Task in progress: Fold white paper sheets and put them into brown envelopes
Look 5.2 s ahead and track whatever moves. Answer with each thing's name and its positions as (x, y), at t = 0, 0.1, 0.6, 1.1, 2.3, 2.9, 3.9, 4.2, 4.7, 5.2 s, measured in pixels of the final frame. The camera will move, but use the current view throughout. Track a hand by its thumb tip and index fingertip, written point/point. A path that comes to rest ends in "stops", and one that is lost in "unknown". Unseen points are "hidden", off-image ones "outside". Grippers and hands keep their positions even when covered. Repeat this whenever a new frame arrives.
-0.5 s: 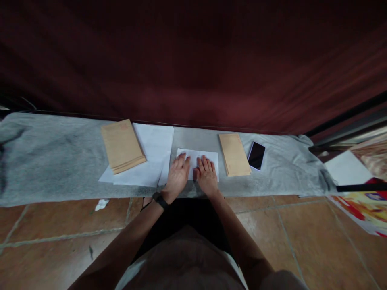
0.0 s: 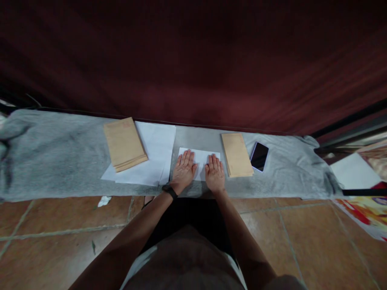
left hand: (196, 166)/(193, 154) (195, 165)/(191, 154) (195, 166)/(194, 154) (198, 167)/(201, 156) (193, 177)/(196, 164) (189, 179)/(186, 166) (188, 189)/(184, 175) (198, 180)/(200, 167) (190, 175)/(187, 162) (198, 166)/(200, 154)
right hand: (207, 166)/(210, 157) (209, 165)/(213, 156) (200, 164)/(202, 154) (205, 165)/(209, 155) (194, 171)/(193, 161) (207, 182)/(213, 170) (213, 191)/(218, 178) (199, 179)/(200, 167) (210, 177)/(216, 166) (200, 163)/(201, 154)

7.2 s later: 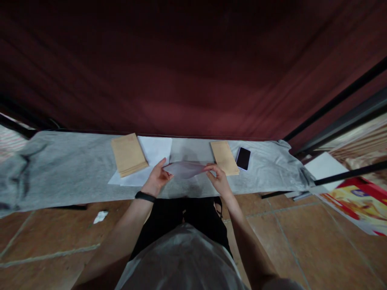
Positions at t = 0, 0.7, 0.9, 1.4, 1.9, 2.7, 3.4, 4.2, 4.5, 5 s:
right hand: (208, 172)/(204, 172) (205, 174)/(200, 172) (193, 181)/(191, 175) (194, 184)/(192, 175) (203, 187)/(206, 176) (195, 176)/(199, 166) (193, 168)/(192, 161) (199, 170)/(203, 161) (195, 173)/(197, 165) (199, 178)/(204, 168)

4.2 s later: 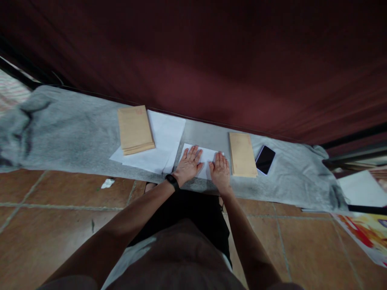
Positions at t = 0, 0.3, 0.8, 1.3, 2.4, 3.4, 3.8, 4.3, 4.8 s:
left hand: (202, 164)/(201, 151) (202, 164)/(201, 152) (198, 165)/(195, 152) (198, 184)/(200, 170) (197, 190)/(198, 175) (204, 172)/(204, 160) (203, 164)/(204, 153) (203, 161)/(205, 151) (201, 163)/(199, 150)
right hand: (211, 163)/(218, 154) (207, 166)/(210, 157) (210, 173)/(217, 162) (210, 174)/(216, 163) (210, 185)/(216, 173) (208, 184)/(213, 172) (210, 175)/(212, 166) (205, 159)/(207, 150) (210, 163)/(216, 153)

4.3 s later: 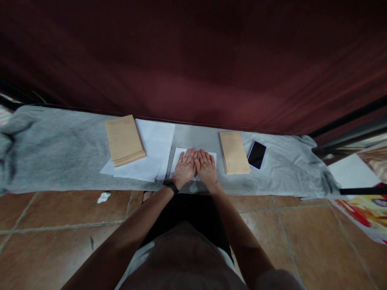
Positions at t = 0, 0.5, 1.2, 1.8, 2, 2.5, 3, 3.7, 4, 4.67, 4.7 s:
left hand: (195, 164)/(197, 153) (193, 166)/(190, 154) (193, 183)/(197, 171) (194, 186)/(198, 173) (194, 186)/(199, 173) (193, 186)/(196, 173) (193, 186)/(195, 172) (194, 166)/(194, 155) (191, 161)/(188, 151) stops
right hand: (197, 162)/(198, 153) (202, 165)/(208, 154) (206, 173)/(210, 162) (209, 186)/(214, 173) (201, 188)/(203, 175) (207, 190)/(211, 177) (203, 176)/(205, 166) (198, 167)/(197, 157) (199, 165)/(203, 155) (207, 156)/(205, 150) (207, 156)/(206, 150)

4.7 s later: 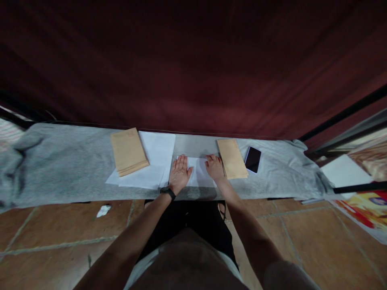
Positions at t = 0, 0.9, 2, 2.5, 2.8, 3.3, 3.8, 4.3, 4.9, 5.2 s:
folded white paper sheet: (196, 172) (198, 157) (194, 170) stops
left hand: (191, 168)/(186, 158) (191, 163)/(189, 146) (182, 175)/(191, 175) (183, 176)/(189, 176) (179, 176)/(190, 173) (200, 177)/(204, 169) (200, 175)/(202, 164) (187, 198)/(193, 185) (180, 193)/(191, 187) (182, 194)/(191, 186)
right hand: (207, 162)/(205, 157) (212, 158)/(209, 156) (205, 194)/(197, 189) stops

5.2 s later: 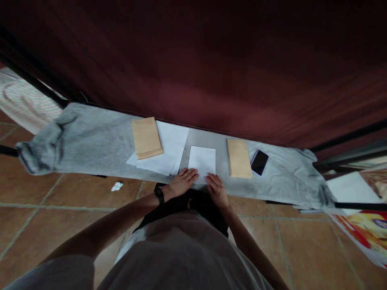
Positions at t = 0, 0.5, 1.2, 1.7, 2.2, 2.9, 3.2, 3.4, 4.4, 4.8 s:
left hand: (190, 183)/(198, 177) (189, 183)/(199, 177) (191, 183)/(199, 177) (191, 181)/(199, 177) (203, 176)/(207, 170) (205, 159)/(207, 151) (207, 168)/(211, 161) (205, 173)/(210, 166) (189, 183)/(196, 180) (188, 180)/(194, 179)
right hand: (210, 186)/(205, 178) (201, 172)/(197, 165) (201, 157)/(201, 150) (202, 188)/(202, 176) (209, 185)/(203, 176) (208, 185)/(203, 176) (207, 185)/(203, 176) (207, 185)/(203, 176) (212, 187)/(206, 181) (214, 186)/(208, 180)

